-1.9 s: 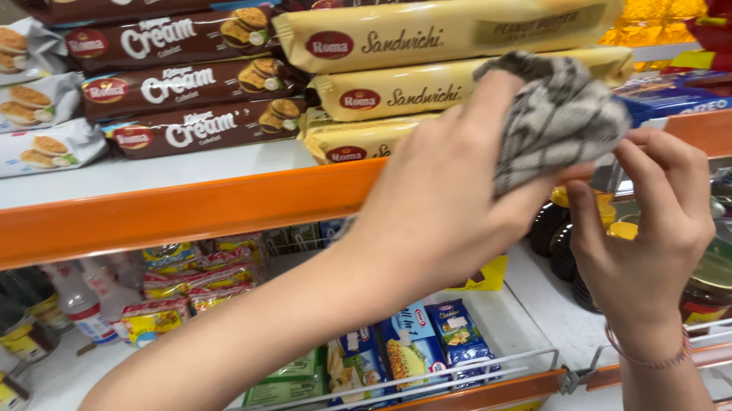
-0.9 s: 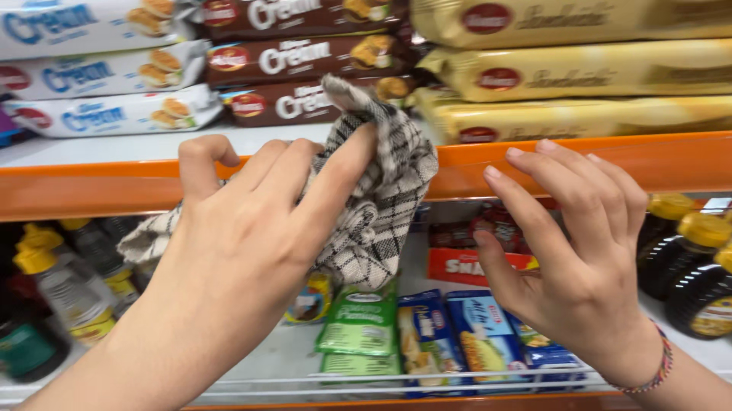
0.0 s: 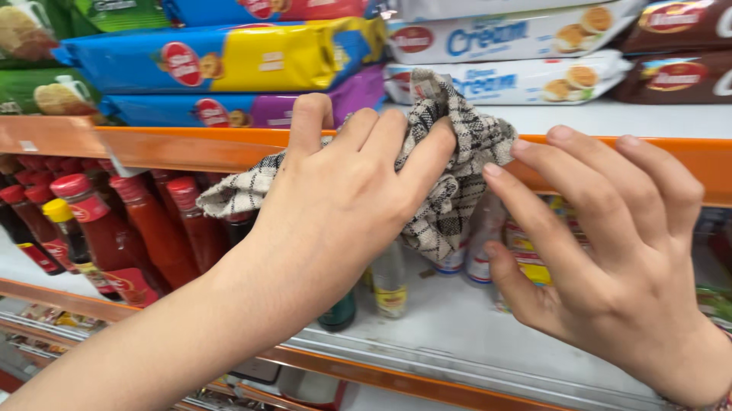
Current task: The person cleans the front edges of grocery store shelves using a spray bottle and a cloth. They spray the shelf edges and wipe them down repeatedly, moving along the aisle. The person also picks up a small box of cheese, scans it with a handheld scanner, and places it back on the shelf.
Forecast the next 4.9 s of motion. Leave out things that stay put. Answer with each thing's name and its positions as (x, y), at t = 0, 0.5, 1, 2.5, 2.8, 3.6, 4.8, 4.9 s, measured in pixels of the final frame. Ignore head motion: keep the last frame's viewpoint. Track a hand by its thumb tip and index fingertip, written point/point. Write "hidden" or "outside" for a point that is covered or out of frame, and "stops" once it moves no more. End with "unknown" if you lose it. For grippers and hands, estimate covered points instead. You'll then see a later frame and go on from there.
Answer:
black-and-white checkered cloth: (446, 166) (268, 162) (172, 156) (275, 361) (224, 351) (279, 370) (238, 360) (268, 364)
left hand: (392, 176)/(436, 122) (230, 176)/(258, 132) (129, 167)/(153, 129) (285, 375)/(271, 372) (255, 365)/(224, 356) (285, 385)/(286, 370) (243, 372)/(244, 353) (273, 375)/(274, 359)
right hand: (504, 237)/(499, 173) (350, 218)/(315, 172) (288, 230)/(258, 178) outside/(348, 385) (349, 374)/(332, 355) (367, 378)/(351, 384) (346, 369)/(330, 370) (350, 378)/(330, 373)

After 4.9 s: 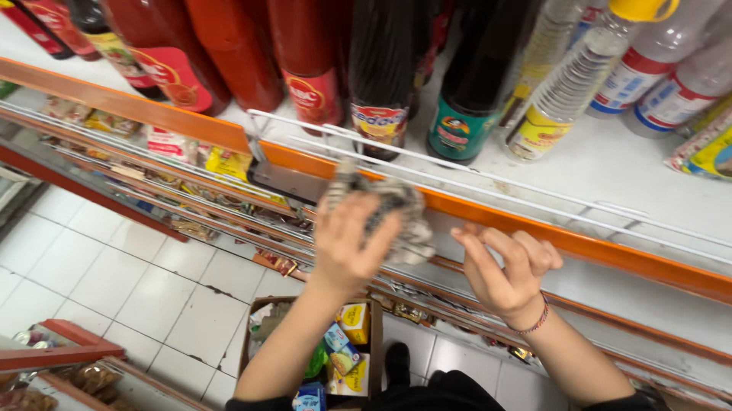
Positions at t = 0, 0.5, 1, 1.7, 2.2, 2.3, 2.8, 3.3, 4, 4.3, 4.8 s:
black-and-white checkered cloth: (383, 211) (585, 267) outside outside outside outside outside outside outside outside (571, 219)
left hand: (388, 223)/(393, 206) (596, 273)/(612, 262) outside outside outside outside outside outside outside outside (607, 245)/(596, 219)
right hand: (474, 236)/(460, 230) (627, 312)/(625, 306) outside outside outside outside outside outside outside outside (701, 371)/outside

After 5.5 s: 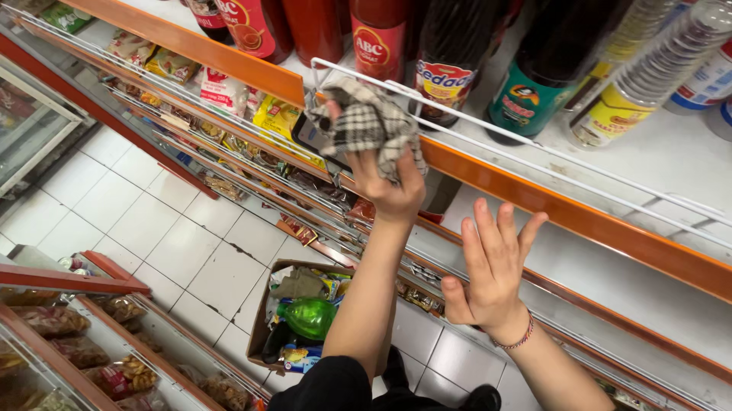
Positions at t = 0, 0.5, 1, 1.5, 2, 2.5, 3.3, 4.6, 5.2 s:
black-and-white checkered cloth: (366, 126) (332, 187) (353, 308) (372, 308) (374, 315) (374, 294) (354, 303) stops
olive green cloth: (297, 282) (297, 282) (297, 282) (297, 282) (297, 282) (297, 282) (297, 282) (360, 350) (374, 357)
blue Kraft All-In-1 cheese box: (300, 358) (300, 358) (300, 358) (320, 353) (327, 348) (335, 363) (358, 335) (393, 295) (408, 345)
left hand: (400, 141)/(365, 112) (281, 195)/(285, 159) (334, 323)/(321, 309) (349, 359)/(304, 360) (355, 355)/(301, 343) (350, 364)/(313, 360) (374, 376)/(335, 316) (378, 383)/(371, 354) (403, 359)/(373, 321)
right hand: (447, 273)/(468, 217) (403, 282)/(427, 208) (354, 320)/(352, 268) (365, 313)/(375, 277) (368, 323)/(377, 289) (377, 303)/(389, 272) (371, 307)/(356, 317) (417, 271)/(375, 275) (417, 322)/(400, 309)

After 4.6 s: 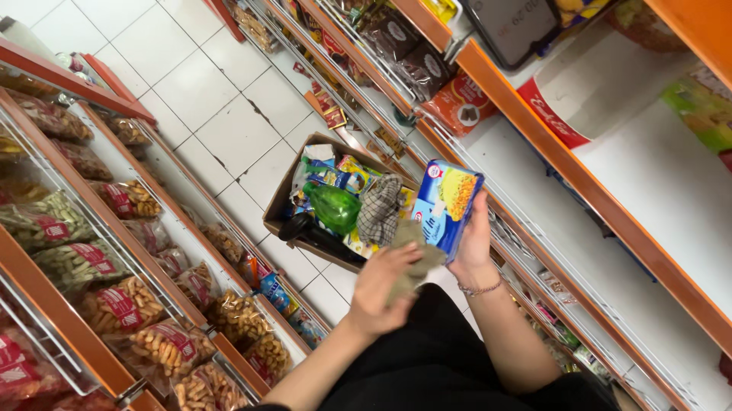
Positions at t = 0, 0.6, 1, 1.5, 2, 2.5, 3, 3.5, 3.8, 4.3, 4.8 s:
black-and-white checkered cloth: (380, 209) (380, 209) (380, 209) (380, 209) (380, 209) (392, 201) (422, 175) (398, 167) (421, 148) (418, 174) (389, 194)
olive green cloth: (412, 257) (425, 240) (458, 279) (348, 203) (323, 171) stops
blue Kraft All-In-1 cheese box: (446, 209) (455, 269) (494, 272) (454, 237) (427, 217) (426, 222) (424, 218) (421, 212) (416, 188) (443, 196) (445, 193)
left hand: (409, 292)/(411, 262) (464, 280)/(438, 231) (492, 340)/(498, 302) (357, 218)/(348, 210) (378, 184)/(364, 160) (396, 193)/(391, 182) (416, 228)/(429, 201) (383, 160)/(403, 172) (424, 199)/(421, 150) (405, 214)/(414, 193) (385, 216)/(389, 198)
right hand: (485, 191)/(430, 182) (473, 245)/(451, 225) (518, 279)/(451, 251) (503, 212)/(459, 188) (454, 203)/(432, 195) (450, 210)/(431, 206) (431, 210)/(418, 196) (447, 205)/(426, 188) (433, 200)/(444, 175) (460, 197)/(430, 177) (485, 193)/(449, 170)

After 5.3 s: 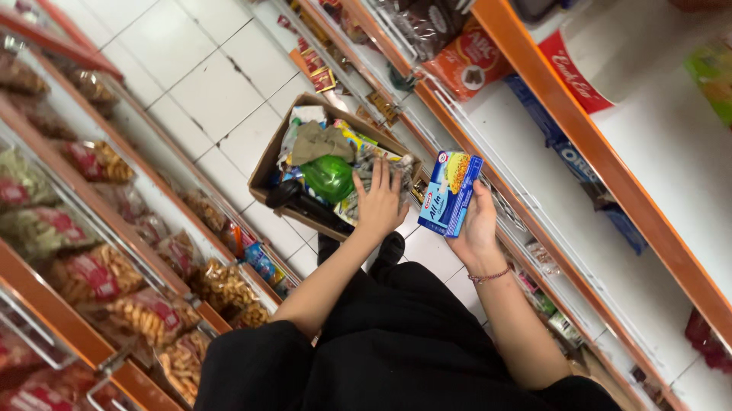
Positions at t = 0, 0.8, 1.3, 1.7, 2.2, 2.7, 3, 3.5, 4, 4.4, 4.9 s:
blue Kraft All-In-1 cheese box: (450, 193) (386, 202) (409, 199) (513, 267) (646, 386) outside outside outside outside outside outside
black handheld barcode scanner: (294, 199) (300, 193) (340, 188) (426, 257) (520, 387) outside outside outside outside outside outside
left hand: (406, 203)/(396, 171) (321, 193)/(308, 200) (354, 217)/(350, 207) (428, 293)/(444, 261) outside/(566, 387) outside outside outside outside outside outside
right hand: (479, 177)/(447, 169) (394, 189)/(378, 183) (435, 197)/(402, 178) (490, 273)/(515, 254) (675, 408)/(655, 375) outside outside outside outside outside outside

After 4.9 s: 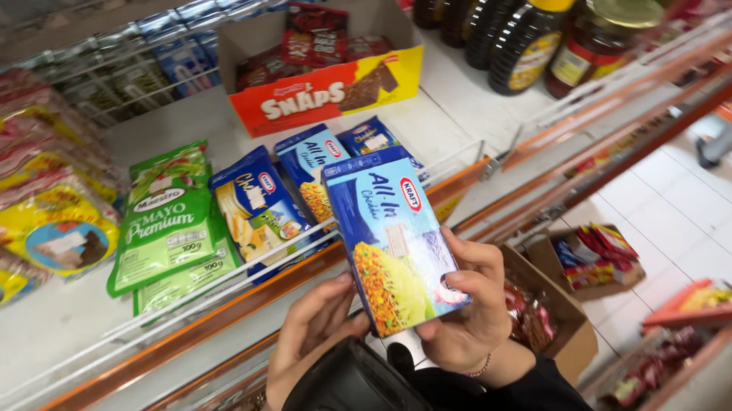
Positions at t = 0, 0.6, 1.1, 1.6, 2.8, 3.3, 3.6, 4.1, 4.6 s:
blue Kraft All-In-1 cheese box: (395, 242) (362, 163) (341, 133) (338, 131) hidden hidden hidden hidden hidden
black handheld barcode scanner: (355, 382) (387, 284) (366, 218) (373, 214) outside outside outside outside outside
left hand: (353, 337)/(339, 279) (387, 278)/(355, 217) (372, 282)/(340, 192) (378, 278)/(347, 207) outside outside outside outside outside
right hand: (420, 326)/(454, 269) (410, 197)/(404, 147) (408, 173)/(393, 141) (410, 174)/(398, 151) outside outside outside outside outside

